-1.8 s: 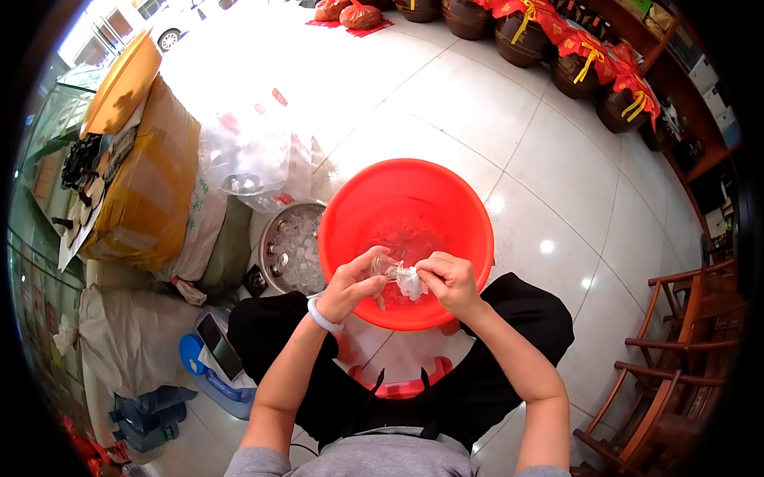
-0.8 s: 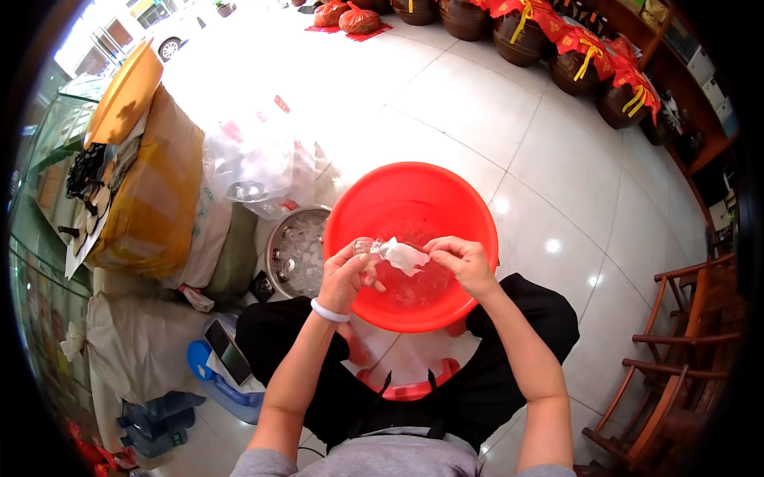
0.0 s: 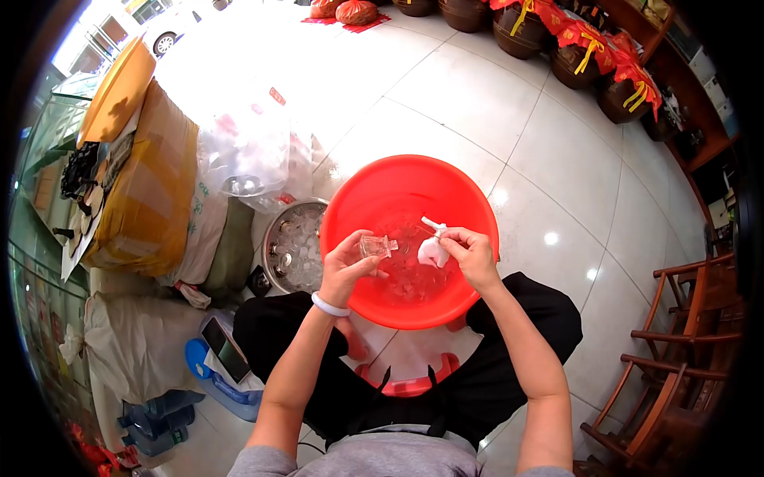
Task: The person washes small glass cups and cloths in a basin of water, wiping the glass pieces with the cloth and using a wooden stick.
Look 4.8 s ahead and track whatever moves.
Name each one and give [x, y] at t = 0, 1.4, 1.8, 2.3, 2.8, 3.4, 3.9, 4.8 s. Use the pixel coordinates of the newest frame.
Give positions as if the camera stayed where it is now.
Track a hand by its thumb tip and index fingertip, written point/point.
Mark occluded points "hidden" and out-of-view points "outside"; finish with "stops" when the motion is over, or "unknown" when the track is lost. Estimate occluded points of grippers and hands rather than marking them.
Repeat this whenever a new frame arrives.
white cloth: [433, 248] [466, 229] [466, 224] [465, 222] [462, 223] [460, 225] [463, 226] [473, 229]
left hand: [378, 257]/[375, 234] [398, 244]/[390, 240] [395, 247]/[392, 239] [386, 242]/[385, 236] [380, 252]/[383, 248] [385, 255]/[383, 247] [380, 259]/[381, 251] [395, 229]/[390, 232]
right hand: [444, 241]/[439, 241] [472, 228]/[469, 229] [471, 224]/[467, 225] [471, 227]/[467, 224] [469, 225]/[466, 226] [466, 229]/[463, 230] [469, 229]/[467, 229] [475, 230]/[475, 233]

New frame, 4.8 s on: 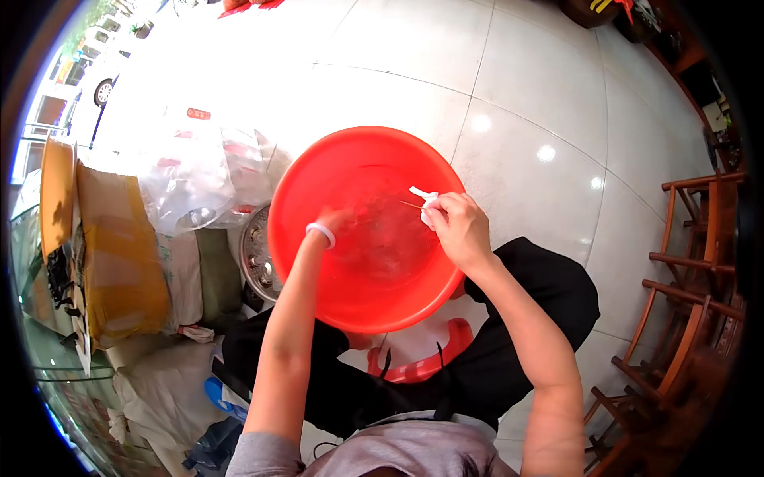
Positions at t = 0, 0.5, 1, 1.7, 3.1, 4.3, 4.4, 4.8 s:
small clear glass cup: hidden [353, 213] hidden hidden [348, 261] [297, 256] [301, 252] [300, 249]
white cloth: [429, 209] [430, 207] [417, 207] [408, 219] [391, 234] [326, 253] [329, 246] [329, 243]
thin wooden stick: [413, 205] [415, 207] [401, 208] [390, 213] [370, 225] [350, 226] [348, 231] [359, 249]
left hand: [355, 213]/[353, 216] [350, 221]/[358, 201] [350, 261]/[344, 255] [357, 289]/[360, 276] [353, 270]/[353, 248] [270, 260]/[303, 239] [274, 256]/[306, 237] [274, 253]/[303, 237]
right hand: [431, 210]/[433, 212] [433, 211]/[435, 214] [418, 207]/[422, 211] [409, 216]/[413, 213] [392, 229]/[393, 228] [366, 238]/[359, 237] [367, 241]/[359, 239] [369, 257]/[362, 252]

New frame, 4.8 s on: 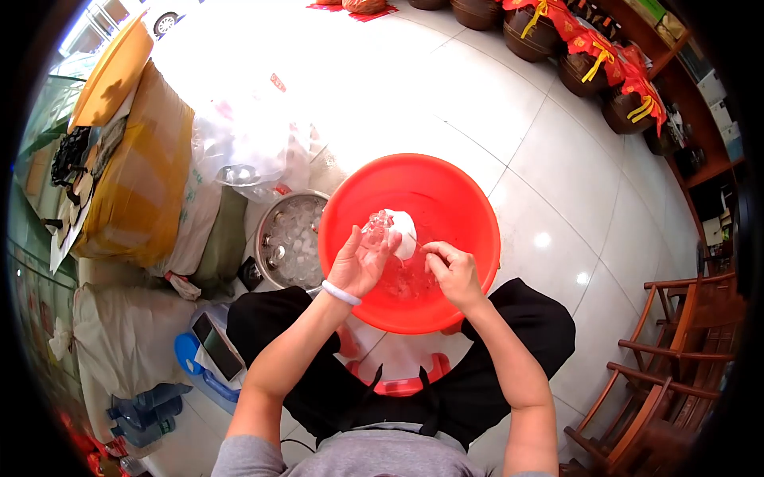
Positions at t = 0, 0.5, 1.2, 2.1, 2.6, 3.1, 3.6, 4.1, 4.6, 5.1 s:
small clear glass cup: [376, 230] [387, 236] [386, 231] [377, 224] [381, 228] [397, 247] [403, 255] [400, 255] [397, 250] [398, 257]
white cloth: [403, 234] [414, 241] [413, 238] [406, 230] [410, 255] [427, 253] [427, 254] [426, 259] stops
thin wooden stick: [424, 247] [428, 257] [430, 255] [428, 244] [419, 249] [436, 242] [426, 257] [433, 255] [433, 248] [435, 259]
left hand: [353, 225]/[381, 222] [363, 229]/[391, 229] [361, 225]/[391, 223] [351, 219]/[382, 217] [361, 219]/[385, 222] [391, 239]/[404, 235] [403, 255]/[413, 240] [399, 251]/[407, 240] [393, 243]/[406, 238] [399, 256]/[409, 246]
right hand: [432, 256]/[424, 251] [431, 265]/[428, 260] [428, 258]/[428, 255] [438, 249]/[436, 247] [427, 255]/[420, 252] [442, 247]/[435, 243] [441, 263]/[436, 257] [446, 259]/[443, 256] [446, 257]/[446, 252] [447, 264]/[446, 261]

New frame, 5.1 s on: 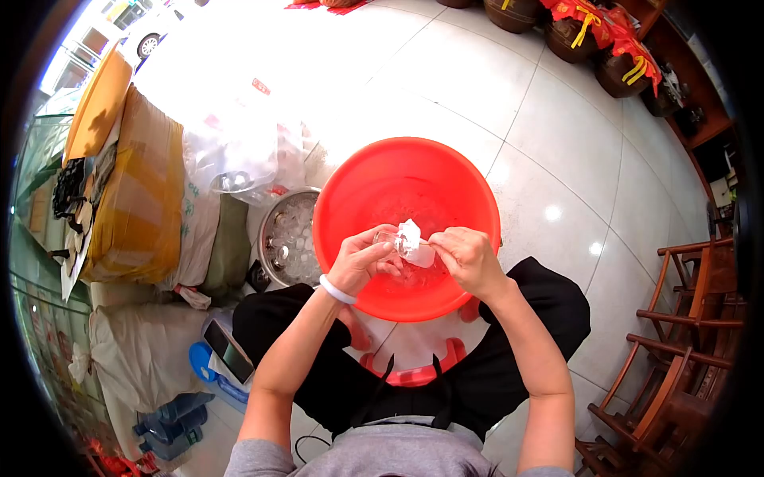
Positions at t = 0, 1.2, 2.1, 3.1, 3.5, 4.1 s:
white cloth: [414, 244] [414, 245] [412, 257] [415, 263] [416, 257] [414, 266]
right hand: [439, 247]/[437, 243] [436, 244]/[432, 240] [428, 247]/[419, 253] [425, 245]/[416, 245] [426, 250]/[421, 251] [424, 253]/[411, 251]

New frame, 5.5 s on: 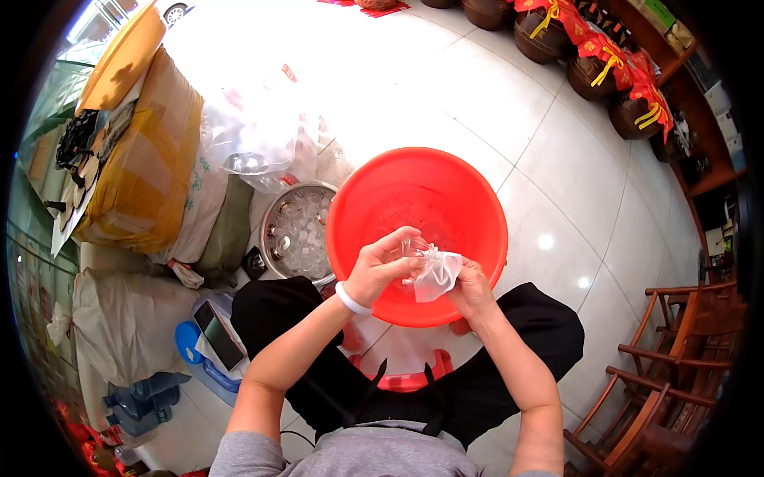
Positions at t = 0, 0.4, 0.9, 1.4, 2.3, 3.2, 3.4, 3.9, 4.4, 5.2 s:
left hand: [415, 258]/[421, 236] [410, 260]/[420, 241] [411, 256]/[418, 235] [405, 249]/[418, 235] [402, 247]/[415, 242] [398, 248]/[414, 243] [405, 254]/[419, 241] [396, 238]/[415, 247] [412, 253]/[421, 238] [417, 260]/[423, 237]

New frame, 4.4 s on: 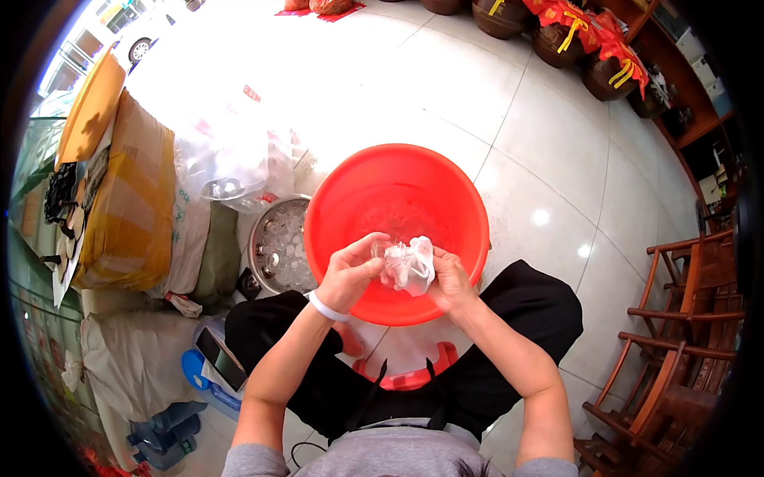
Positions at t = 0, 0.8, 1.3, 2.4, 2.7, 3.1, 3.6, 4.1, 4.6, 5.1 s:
small clear glass cup: [384, 254] [388, 256] [379, 262] [390, 258] [386, 262] [386, 262] [389, 256] [389, 256] [389, 256] [383, 234]
white cloth: [413, 265] [416, 265] [404, 281] [424, 260] [425, 264] [420, 260] [423, 259] [423, 259] [425, 260] [418, 234]
left hand: [379, 254]/[388, 237] [385, 260]/[390, 236] [365, 250]/[386, 253] [394, 278]/[395, 245] [386, 270]/[393, 247] [378, 261]/[392, 249] [390, 269]/[389, 241] [390, 272]/[392, 242] [388, 264]/[395, 245] [393, 251]/[384, 214]
right hand: [423, 249]/[410, 245] [425, 248]/[412, 246] [415, 269]/[409, 271] [429, 242]/[418, 241] [428, 244]/[418, 245] [426, 246]/[416, 245] [428, 245]/[417, 240] [429, 243]/[417, 238] [429, 243]/[418, 241] [427, 216]/[416, 214]

